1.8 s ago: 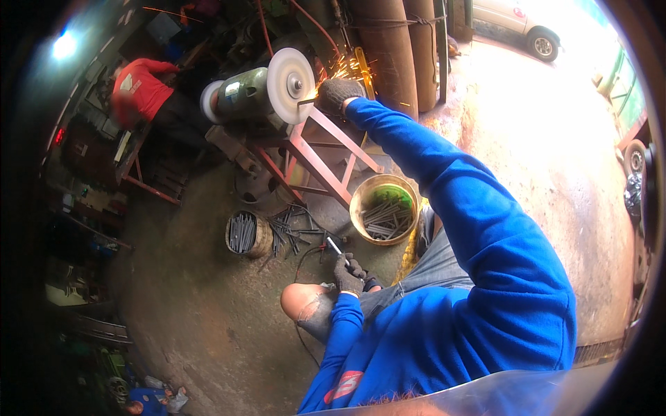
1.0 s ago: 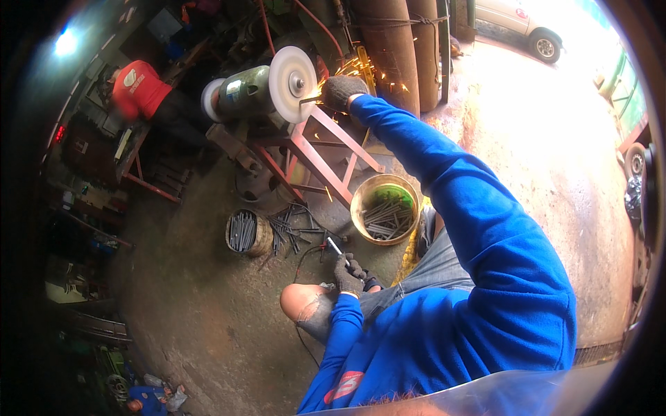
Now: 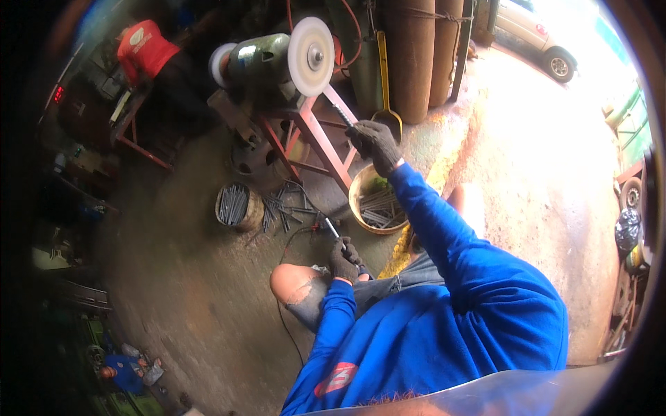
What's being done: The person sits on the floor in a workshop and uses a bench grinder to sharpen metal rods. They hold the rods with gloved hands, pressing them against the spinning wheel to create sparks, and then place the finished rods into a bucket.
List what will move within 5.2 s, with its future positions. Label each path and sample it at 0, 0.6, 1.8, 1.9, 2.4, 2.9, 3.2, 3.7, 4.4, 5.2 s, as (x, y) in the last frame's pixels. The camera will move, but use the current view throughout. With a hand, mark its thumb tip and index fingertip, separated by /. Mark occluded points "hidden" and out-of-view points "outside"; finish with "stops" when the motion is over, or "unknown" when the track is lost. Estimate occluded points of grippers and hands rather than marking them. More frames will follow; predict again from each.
short ribbed metal rod: (346, 120) (384, 140) (379, 120) (376, 111) (337, 78) (326, 75) stops
right hand: (354, 134)/(350, 136) (385, 163)/(380, 160) (385, 137)/(379, 132) (383, 126)/(377, 118) (357, 83)/(357, 82) (346, 78)/(346, 76) stops

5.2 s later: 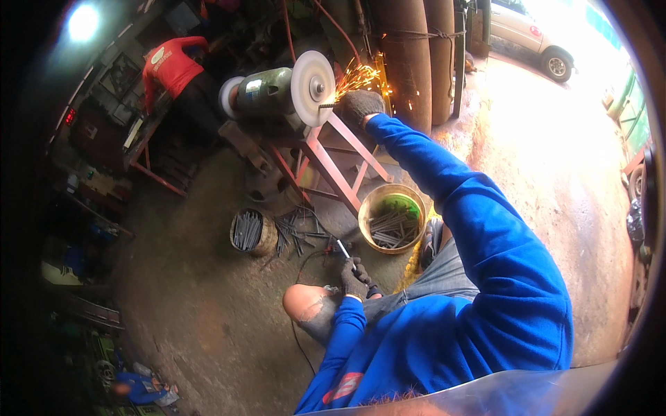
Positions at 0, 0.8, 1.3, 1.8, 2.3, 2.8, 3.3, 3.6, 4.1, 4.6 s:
short ribbed metal rod: (329, 105) (327, 119) (369, 171) (369, 157) (353, 141) (330, 123) (321, 120) (323, 120) (331, 118) (325, 121)
right hand: (345, 107)/(350, 107) (344, 124)/(344, 123) (376, 183)/(372, 181) (377, 174)/(373, 173) (357, 163)/(354, 158) (331, 135)/(329, 133) (323, 132)/(318, 132) (324, 134)/(322, 134) (326, 138)/(326, 140) (328, 135)/(324, 135)

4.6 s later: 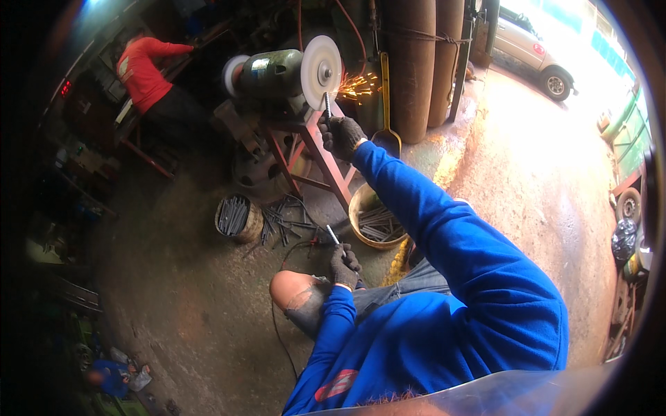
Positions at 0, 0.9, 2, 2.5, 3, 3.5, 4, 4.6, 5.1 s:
short ribbed metal rod: (328, 107) (331, 106) (337, 102) (382, 167) hidden hidden hidden hidden hidden
short ribbed metal rod: (333, 235) (332, 236) (335, 235) (342, 228) (337, 232) (332, 236) (344, 237) (380, 225) (385, 222)
left hand: (340, 246)/(347, 248) (339, 246)/(346, 248) (341, 245)/(348, 248) (343, 240)/(350, 243) (332, 246)/(339, 245) (346, 241)/(352, 239) (356, 246)/(359, 240) (340, 244)/(345, 240) (457, 216)/(454, 214)
right hand: (329, 120)/(325, 120) (332, 119)/(327, 119) (347, 116)/(344, 108) (384, 188)/(381, 186) (343, 204)/(339, 201) (369, 243)/(364, 237) (364, 251)/(363, 248) (385, 240)/(384, 241) (391, 241)/(388, 244)

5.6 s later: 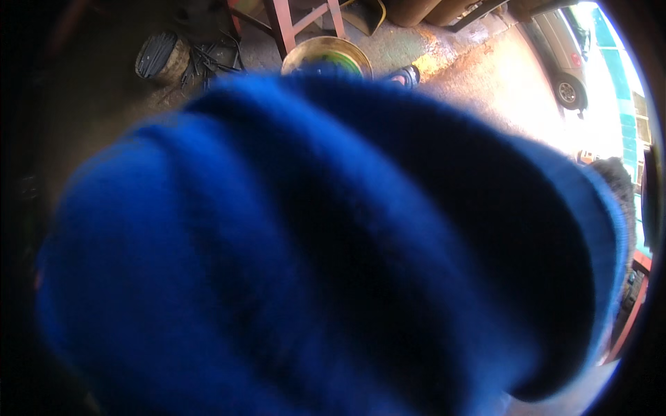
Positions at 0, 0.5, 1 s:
left hand: (398, 177)/(393, 175) (371, 193)/(367, 192) (386, 202)/(381, 201)

